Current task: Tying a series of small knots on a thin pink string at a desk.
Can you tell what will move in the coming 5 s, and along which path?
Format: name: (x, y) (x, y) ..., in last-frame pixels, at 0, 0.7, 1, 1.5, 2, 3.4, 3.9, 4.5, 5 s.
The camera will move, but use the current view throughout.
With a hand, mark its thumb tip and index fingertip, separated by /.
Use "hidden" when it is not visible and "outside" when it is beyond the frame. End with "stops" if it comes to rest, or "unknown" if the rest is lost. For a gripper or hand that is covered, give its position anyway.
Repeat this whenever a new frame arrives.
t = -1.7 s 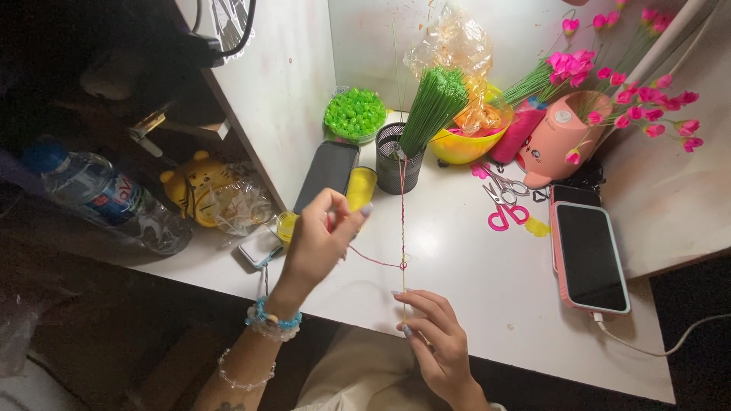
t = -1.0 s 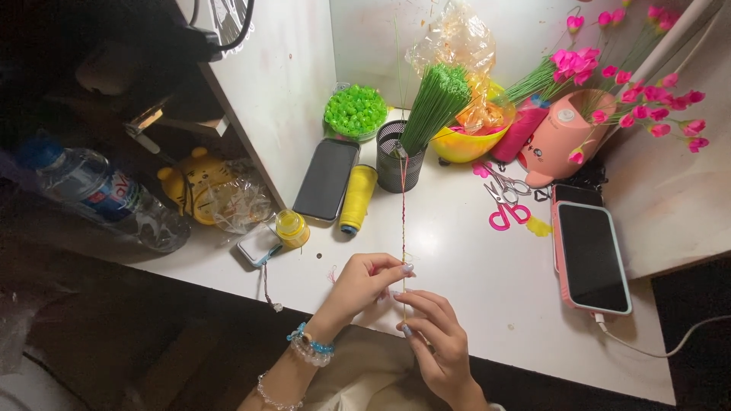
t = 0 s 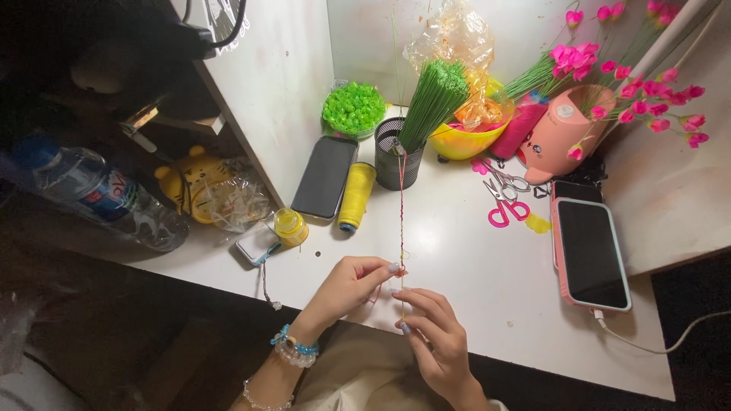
left hand: (398, 267)/(404, 280) (399, 280)/(397, 288) (401, 287)/(412, 257) (409, 268)/(409, 270) (404, 259)/(410, 262) (386, 296)/(384, 299) (382, 262)/(380, 262) (397, 251)/(398, 257) (389, 256)/(390, 257)
right hand: (407, 322)/(400, 329) (412, 327)/(403, 332) (415, 326)/(404, 331) (415, 324)/(403, 327) (416, 324)/(403, 327) (421, 325)/(408, 329) (421, 325)/(408, 330) (421, 322)/(408, 327) (432, 320)/(416, 325)

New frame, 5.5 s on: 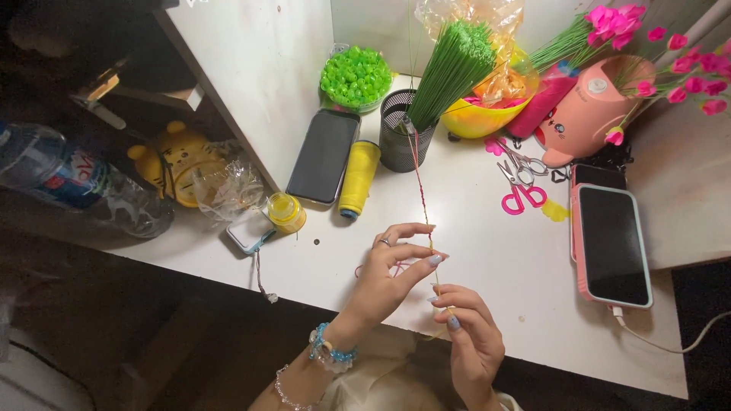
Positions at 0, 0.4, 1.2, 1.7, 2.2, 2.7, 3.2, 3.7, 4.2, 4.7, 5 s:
pink and yellow knotted string: (429, 239) (425, 241) (417, 241) (409, 238) (409, 238) (408, 239) (410, 237) (410, 236) (414, 237) (421, 237) (423, 237)
left hand: (434, 260)/(442, 259) (432, 262)/(430, 267) (399, 270)/(405, 268) (401, 248)/(413, 255) (401, 255)/(418, 257) (374, 261)/(383, 243) (411, 269)/(403, 247) (410, 267)/(404, 245) (420, 264)/(430, 265) (437, 262)/(444, 263) (438, 254)/(445, 259)
right hand: (454, 319)/(436, 322) (452, 316)/(432, 320) (426, 320)/(416, 320) (414, 313)/(405, 311) (415, 311)/(407, 311) (417, 313)/(409, 315) (414, 318)/(404, 316) (414, 316)/(406, 314) (420, 321)/(412, 315) (416, 320)/(412, 318) (416, 313)/(409, 309)

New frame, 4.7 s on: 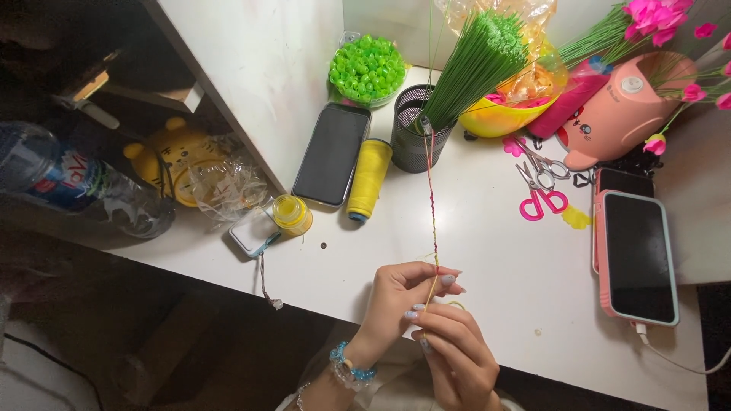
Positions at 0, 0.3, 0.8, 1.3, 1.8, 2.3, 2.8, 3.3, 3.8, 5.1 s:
pink and yellow knotted string: (435, 250) (437, 250) (430, 253) (429, 254) (416, 254) (418, 253) (423, 248) (415, 251) stops
left hand: (452, 277)/(458, 277) (453, 268)/(460, 273) (422, 297)/(428, 294) (385, 296)/(398, 308) (386, 308)/(398, 324) (319, 314)/(341, 315) (391, 309)/(399, 279) (348, 289)/(402, 275) (352, 314)/(409, 315) (418, 320)/(418, 269)
right hand: (429, 343)/(424, 339) (429, 336)/(421, 330) (441, 347)/(429, 340) (443, 349)/(425, 349) (422, 336)/(406, 339) (434, 329)/(417, 331) (438, 331)/(419, 332) (451, 330)/(429, 335) (438, 339)/(422, 348) (431, 343)/(418, 346)

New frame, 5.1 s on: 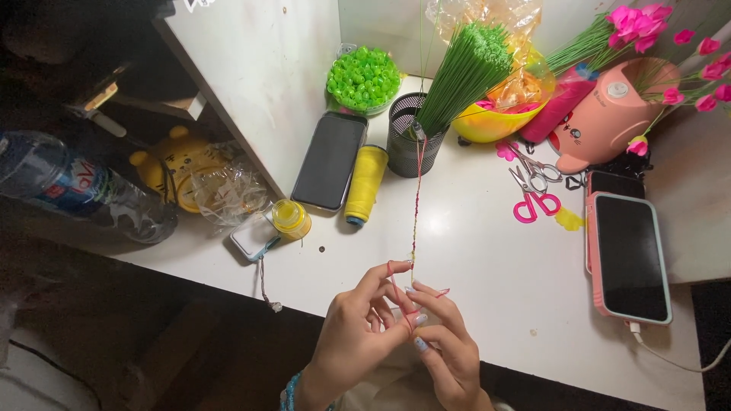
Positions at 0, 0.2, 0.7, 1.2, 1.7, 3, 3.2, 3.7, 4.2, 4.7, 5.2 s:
left hand: (412, 318)/(412, 268) (416, 334)/(413, 281) (313, 293)/(294, 273) (354, 334)/(366, 290) (377, 321)/(377, 309) (203, 317)/(220, 307) (239, 295)/(256, 278) (408, 315)/(405, 293) (424, 311)/(427, 312) (408, 286)/(409, 301) (391, 260)/(397, 277)

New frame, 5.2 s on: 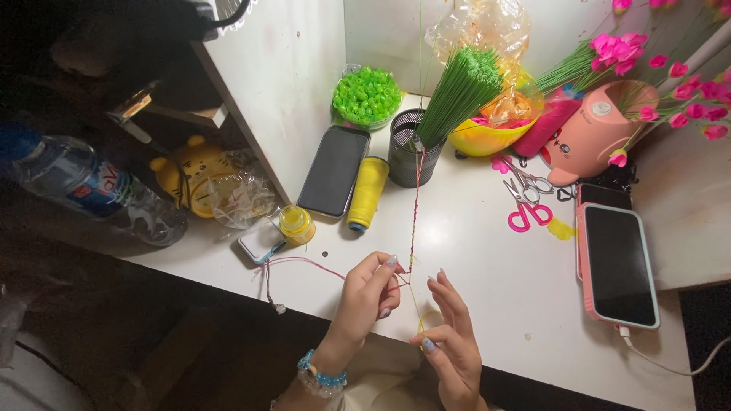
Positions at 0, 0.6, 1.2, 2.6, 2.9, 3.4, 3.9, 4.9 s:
left hand: (392, 260)/(398, 277) (395, 249)/(393, 265) (396, 251)/(395, 265) (388, 273)/(394, 284) (385, 270)/(389, 284) (395, 281)/(391, 299) (391, 275)/(383, 294) (425, 281)/(436, 288)

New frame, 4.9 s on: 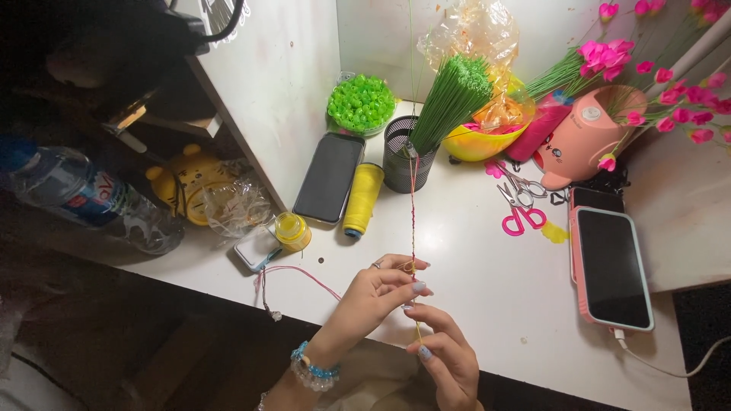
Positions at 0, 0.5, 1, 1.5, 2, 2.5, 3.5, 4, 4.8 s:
left hand: (419, 285)/(430, 293) (401, 278)/(409, 284) (408, 282)/(415, 285) (399, 275)/(403, 283) (397, 274)/(394, 284) (391, 260)/(388, 266) (373, 238)/(373, 236) (393, 331)/(399, 343) (432, 410)/outside

